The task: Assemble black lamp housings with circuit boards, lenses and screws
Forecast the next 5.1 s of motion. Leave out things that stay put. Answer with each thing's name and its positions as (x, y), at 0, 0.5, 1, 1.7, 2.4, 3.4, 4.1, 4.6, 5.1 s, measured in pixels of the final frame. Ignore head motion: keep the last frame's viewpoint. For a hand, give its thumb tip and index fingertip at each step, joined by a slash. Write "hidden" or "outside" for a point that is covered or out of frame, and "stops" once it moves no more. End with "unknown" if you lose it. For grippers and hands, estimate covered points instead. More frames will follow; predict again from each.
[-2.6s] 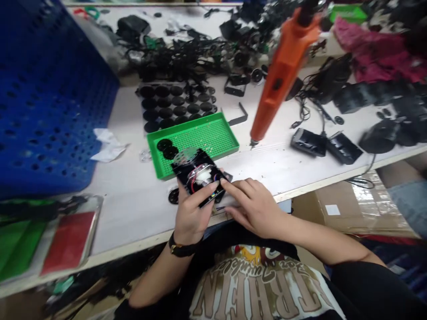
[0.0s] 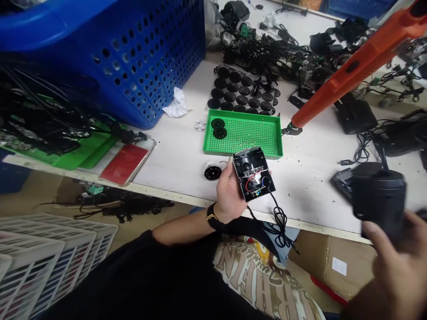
black lamp housing half with wired motor and cord: (254, 173) (235, 181) (232, 182) (233, 182) (227, 171) (261, 220) (257, 189) (266, 198) (271, 206)
black housing cover with bracket: hidden (244, 180) (232, 184) (242, 183) (244, 174) (274, 219) (267, 185) (273, 195) (282, 205)
left hand: (233, 155)/(253, 150) (220, 172)/(233, 151) (225, 182)/(234, 156) (255, 197)/(237, 159) (243, 165)/(248, 159) (270, 231)/(269, 196) (262, 177)/(271, 176) (275, 197)/(271, 178) (283, 218)/(274, 185)

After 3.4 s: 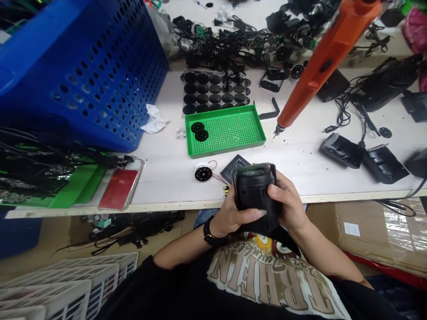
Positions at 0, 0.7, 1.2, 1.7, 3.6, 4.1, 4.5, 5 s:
black lamp housing half with wired motor and cord: (254, 203) (245, 176) (255, 181) (259, 188) outside (397, 153) (387, 155) (396, 160)
black housing cover with bracket: (256, 196) (245, 167) (255, 175) (262, 182) outside (400, 147) (389, 151) (397, 155)
black housing half with clear lens: (385, 164) (385, 164) (385, 164) (385, 164) (412, 157) (356, 169) (315, 175) (315, 175)
left hand: (262, 209)/(257, 179) (243, 162)/(255, 160) (258, 177)/(255, 162) (271, 194)/(259, 167) outside (354, 169)/(349, 169) (375, 174)/(376, 164) (368, 125)/(372, 123)
right hand: (266, 183)/(253, 168) (260, 177)/(253, 155) (274, 174)/(267, 151) (274, 184)/(261, 166) unknown

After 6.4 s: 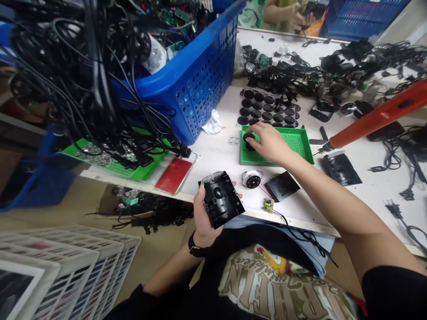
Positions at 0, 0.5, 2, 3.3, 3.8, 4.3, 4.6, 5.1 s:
black housing half with clear lens: (222, 199) (220, 192) (249, 192) (279, 200) (282, 199) (281, 198) (284, 198) (287, 198)
motor with black disc, circuit board and cord: (252, 180) (252, 180) (276, 179) (289, 194) (289, 198) stops
left hand: (205, 183)/(225, 179) (204, 176)/(221, 173) (243, 170)/(258, 175) (276, 171)/(298, 181) (278, 172)/(299, 180) (277, 170)/(300, 179) (283, 170)/(301, 181) (298, 183)/(303, 188)
right hand: (248, 140)/(244, 136) (265, 175)/(259, 177) (292, 191)/(290, 184) (304, 191)/(304, 197) (307, 195)/(307, 200) (306, 194)/(305, 198) (304, 194)/(304, 198) (302, 195)/(306, 200)

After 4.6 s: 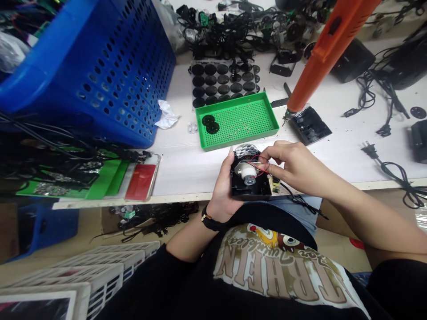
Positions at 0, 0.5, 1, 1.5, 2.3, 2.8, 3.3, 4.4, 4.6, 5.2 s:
black housing half with clear lens: (250, 174) (250, 173) (252, 172) (236, 165) (243, 167) (245, 165) (244, 163) (248, 170) stops
motor with black disc, circuit board and cord: (248, 173) (248, 173) (250, 172) (240, 164) (246, 171) (248, 168) (246, 166) (250, 174) (250, 174) (249, 179)
left hand: (236, 146)/(256, 152) (249, 156)/(257, 159) (249, 158)/(256, 164) (235, 150)/(238, 145) (239, 156)/(241, 145) (241, 153)/(244, 148) (228, 149)/(246, 145) (249, 167)/(242, 146) (237, 170)/(239, 145) (256, 185)/(237, 144)
right hand: (262, 165)/(263, 169) (260, 167)/(264, 171) (259, 167)/(262, 169) (267, 196)/(270, 172) (268, 181)/(256, 184) (263, 182)/(253, 185) (275, 169)/(274, 159) (254, 165)/(249, 149) (266, 164)/(255, 145) (268, 170)/(262, 145)

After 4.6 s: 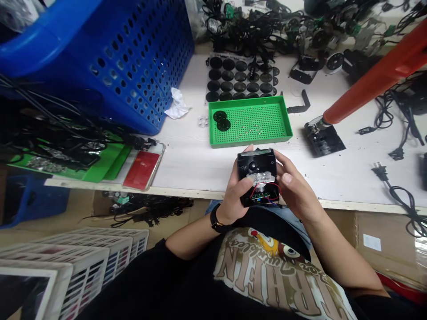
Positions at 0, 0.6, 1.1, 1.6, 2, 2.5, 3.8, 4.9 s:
black housing half with clear lens: (258, 176) (258, 174) (255, 168) (256, 169) (255, 171) (243, 170) (240, 165) (256, 164)
motor with black disc, circuit board and cord: (260, 180) (260, 186) (257, 172) (257, 174) (259, 177) (250, 177) (244, 169) (257, 169)
left hand: (250, 174)/(252, 147) (268, 193)/(252, 147) (270, 188)/(239, 141) (272, 185)/(243, 144) (271, 187)/(237, 147) (268, 180)/(221, 149) (260, 176)/(230, 144) (270, 179)/(247, 142)
right hand: (280, 172)/(269, 150) (282, 179)/(275, 151) (281, 207)/(296, 183) (285, 207)/(288, 202) (287, 189)/(278, 186) (273, 193)/(265, 181) (270, 190)/(258, 179) (362, 123)/(379, 110)

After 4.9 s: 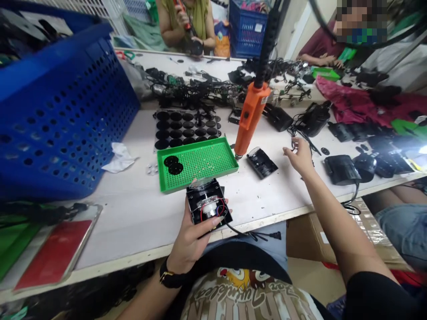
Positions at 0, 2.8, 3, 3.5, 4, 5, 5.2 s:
black housing half with clear lens: (208, 204) (218, 200) (205, 213) (199, 215) (201, 215) (196, 221) (196, 220)
motor with black disc, circuit board and cord: (209, 208) (221, 203) hidden hidden hidden hidden hidden
black housing cover with bracket: (364, 166) (259, 187) (232, 194) (226, 201) (226, 202) (227, 206) (228, 206)
left hand: (220, 215)/(199, 184) (190, 202)/(198, 180) (187, 211)/(190, 185) (191, 217)/(189, 189) (210, 220)/(193, 189) (221, 229)/(188, 193) (221, 228)/(187, 193)
right hand: (284, 149)/(290, 139) (243, 223)/(257, 175) (224, 225)/(233, 179) (220, 226)/(225, 184) (221, 226)/(221, 187) (222, 229)/(217, 192) (222, 231)/(220, 191)

